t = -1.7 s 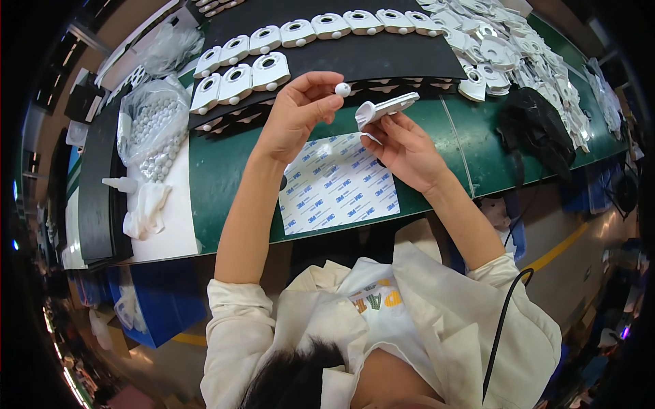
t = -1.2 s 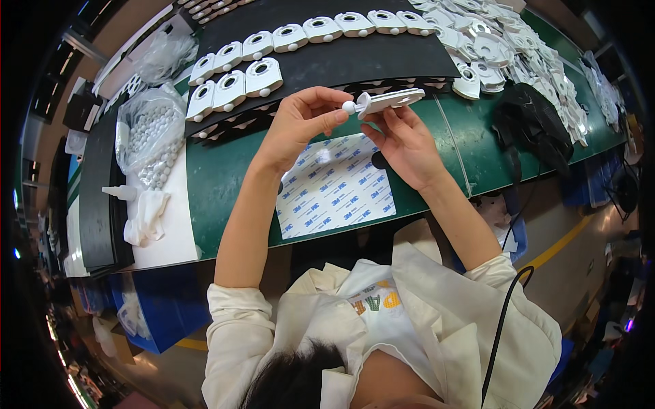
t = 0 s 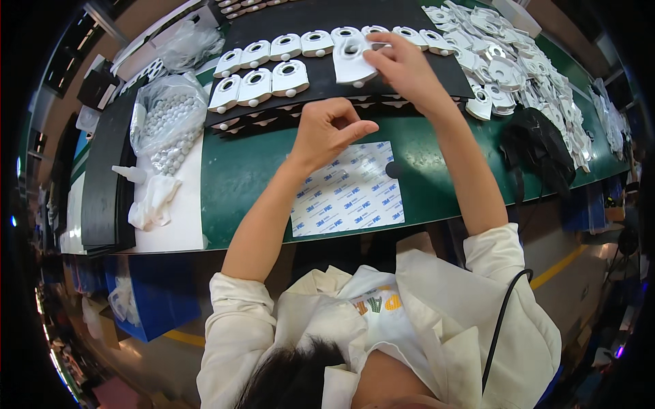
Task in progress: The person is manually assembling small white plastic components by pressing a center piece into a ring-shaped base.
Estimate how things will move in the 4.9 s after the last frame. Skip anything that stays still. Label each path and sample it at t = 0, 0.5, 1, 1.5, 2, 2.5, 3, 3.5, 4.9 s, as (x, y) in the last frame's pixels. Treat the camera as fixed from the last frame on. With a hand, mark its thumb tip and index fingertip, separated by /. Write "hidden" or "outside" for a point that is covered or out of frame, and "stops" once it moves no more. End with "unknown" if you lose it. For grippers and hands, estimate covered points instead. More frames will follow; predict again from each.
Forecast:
white plastic ring base: (353, 59) (322, 71) stops
clear bag of white balls: (169, 123) (169, 123) (162, 120) (156, 112) (154, 122) (155, 117) (163, 121) (161, 123) (162, 128)
small white ball: (358, 83) (326, 87) stops
left hand: (375, 129)/(354, 129) (354, 109)/(341, 120) (178, 118)/(173, 105) (136, 120)/(138, 113) (179, 153)/(173, 147) (192, 85)/(178, 77) (169, 110)/(161, 110) (138, 107)/(140, 109) (302, 82)/(317, 77)
right hand: (368, 56)/(367, 46) (361, 58)/(362, 47) (434, 54)/(429, 46) (430, 56)/(424, 49) (425, 58)/(422, 51) (429, 59)/(426, 52) (427, 58)/(424, 51) (454, 55)/(454, 47) (358, 164)/(354, 157)

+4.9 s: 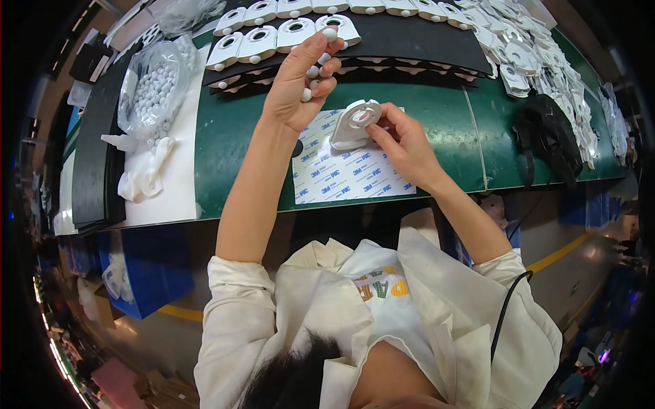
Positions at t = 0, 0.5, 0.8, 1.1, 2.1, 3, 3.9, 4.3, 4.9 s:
white plastic ring base: (355, 125) (356, 129) (359, 125) (428, 84) (405, 60) (382, 30) stops
white plastic ring base: hidden hidden hidden hidden hidden hidden (519, 41) (374, 101) (358, 122)
small white ball: (330, 35) (332, 37) (339, 40) (373, 70) (373, 86) (383, 46) stops
small white ball: hidden hidden hidden hidden hidden hidden (354, 67) (340, 48) (344, 48)
handful of white balls: (312, 78) (313, 79) (314, 83) (341, 74) (346, 83) (340, 96) (330, 98) (322, 87) (321, 90)
left hand: (318, 36)/(333, 34) (324, 40)/(330, 34) (331, 45)/(338, 34) (372, 80)/(371, 64) (383, 95)/(376, 87) (346, 70)/(366, 69) (357, 63)/(366, 55) (335, 48)/(344, 49) (338, 49)/(345, 48)
right hand: (371, 129)/(367, 121) (372, 131)/(368, 122) (374, 127)/(369, 115) (425, 94)/(413, 81) (413, 72)/(404, 57) (481, 35)/(483, 28) (515, 50)/(522, 45) (391, 109)/(384, 99) (371, 126)/(367, 119)

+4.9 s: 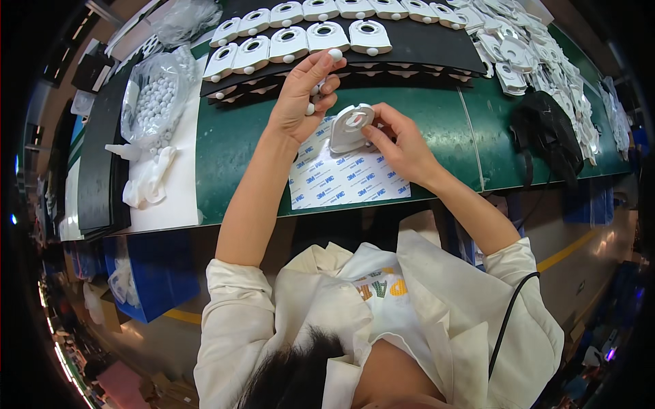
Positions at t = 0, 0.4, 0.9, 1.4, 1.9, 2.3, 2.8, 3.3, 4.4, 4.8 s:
white plastic ring base: (351, 128) (339, 143) (411, 79) (411, 80) (398, 82) (392, 45) (404, 35) stops
white plastic ring base: hidden hidden hidden hidden hidden hidden hidden (510, 52) (349, 125) (350, 130)
small white ball: (335, 55) (337, 55) (355, 76) (369, 85) (371, 98) (387, 78) (413, 50) stops
handful of white balls: (313, 98) (314, 98) (329, 84) (334, 89) (336, 90) (338, 93) (325, 106) (326, 112) (313, 100) (313, 103)
left hand: (328, 57)/(335, 55) (331, 59)/(339, 48) (356, 79)/(357, 67) (372, 95)/(370, 74) (381, 112)/(374, 87) (376, 100)/(368, 77) (350, 87)/(356, 74) (351, 74)/(359, 75) (326, 53)/(341, 45) (330, 58)/(335, 59)
right hand: (364, 132)/(360, 124) (360, 138)/(353, 128) (415, 87)/(402, 76) (415, 87)/(404, 73) (406, 91)/(393, 78) (416, 52)/(413, 32) (426, 25)/(427, 21) (501, 58)/(509, 47) (365, 128)/(359, 122) (365, 130)/(360, 124)

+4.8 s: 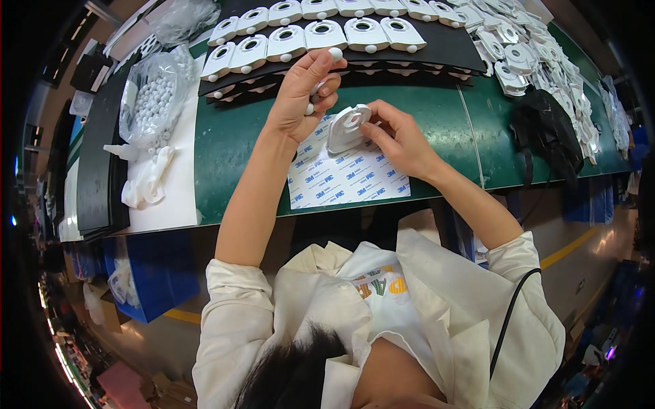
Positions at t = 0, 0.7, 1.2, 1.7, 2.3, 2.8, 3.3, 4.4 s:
white plastic ring base: (348, 129) (388, 88) (412, 73) (410, 74) (401, 90) (442, 12) (436, 39) (436, 39)
small white ball: (335, 54) (349, 64) (358, 80) (365, 84) (363, 109) (435, 35) (444, 54) (444, 54)
left hand: (327, 56)/(333, 57) (349, 71)/(352, 57) (360, 76)/(364, 77) (364, 85)/(364, 78) (367, 113)/(359, 108) (345, 67)/(348, 78) (339, 94)/(345, 73) (332, 59)/(347, 59)
right hand: (363, 128)/(359, 123) (394, 93)/(382, 84) (416, 82)/(403, 70) (415, 82)/(402, 70) (407, 90)/(394, 81) (453, 19)/(453, 9) (460, 29)/(461, 29) (507, 47)/(515, 42)

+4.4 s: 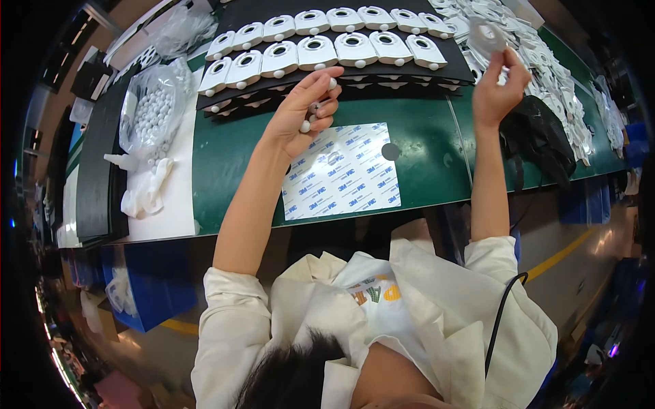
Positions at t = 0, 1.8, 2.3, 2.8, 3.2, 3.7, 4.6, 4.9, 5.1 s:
white plastic ring base: (426, 51) (426, 51) (426, 51) (426, 51) (426, 51) (426, 51) (418, 48) (417, 45) (413, 36)
white plastic ring base: (487, 39) (397, 92) (395, 93) (383, 90) (470, 41) (443, 57) hidden hidden hidden
white plastic ring base: (245, 69) (245, 69) (245, 69) (245, 69) (245, 69) (245, 69) (250, 64) (252, 63) (256, 53)
white plastic ring base: (279, 59) (279, 59) (279, 59) (279, 59) (279, 59) (279, 59) (280, 55) (283, 53) (285, 42)
white plastic ring base: (220, 45) (220, 45) (220, 45) (220, 45) (220, 45) (220, 45) (220, 39) (223, 38) (227, 31)
white plastic ring base: (407, 20) (407, 20) (407, 20) (407, 20) (407, 20) (407, 20) (404, 16) (404, 13) (402, 8)
white plastic ring base: (436, 26) (436, 26) (436, 26) (436, 26) (436, 26) (436, 26) (434, 16) (433, 13) (431, 7)
small white ball: (332, 83) (352, 93) (359, 103) (358, 118) (412, 90) (454, 72) hidden hidden hidden
left hand: (326, 75)/(341, 74) (353, 100)/(350, 86) (362, 114)/(357, 96) (369, 127)/(358, 95) (188, 51)/(193, 50) (155, 102)/(153, 106) (268, 81)/(257, 30) (272, 79)/(266, 36) (274, 68)/(268, 29)
right hand: (497, 56)/(504, 51) (395, 101)/(384, 90) (397, 99)/(387, 88) (392, 98)/(385, 80) (484, 45)/(481, 37) (456, 52)/(455, 47) (405, 69)/(400, 21) (404, 64)/(400, 21) (400, 53)/(398, 14)

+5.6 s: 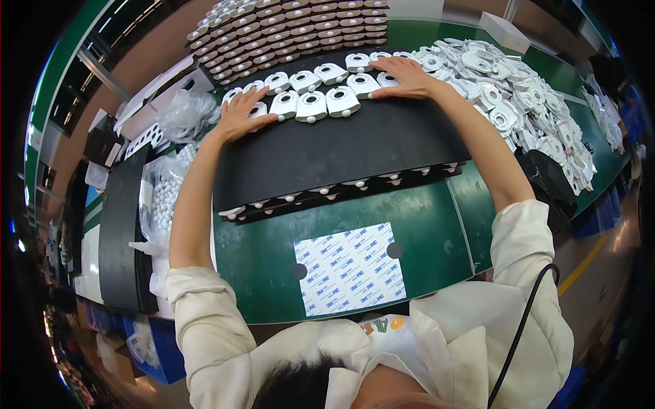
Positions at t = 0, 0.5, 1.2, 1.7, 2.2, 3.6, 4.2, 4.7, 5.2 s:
white plastic ring base: (311, 105) (313, 104) (313, 104) (313, 104) (305, 94) stops
white plastic ring base: (227, 181) (227, 181) (227, 181) (227, 181) (227, 181) hidden (226, 117) stops
left hand: (274, 121)/(264, 90) (309, 87)/(305, 80) (261, 89)/(241, 86) (276, 87)/(259, 72) (281, 82)/(268, 68) (253, 87)/(246, 78) (228, 91)/(224, 89) (247, 125)/(242, 90) (171, 199)/(159, 197)
right hand: (376, 97)/(374, 63) (333, 84)/(337, 75) (384, 57)/(395, 54) (367, 62)/(372, 51) (307, 108)/(304, 93) (389, 89)/(396, 72) (406, 79)/(412, 67) (477, 107)/(481, 92) (463, 108)/(465, 99)

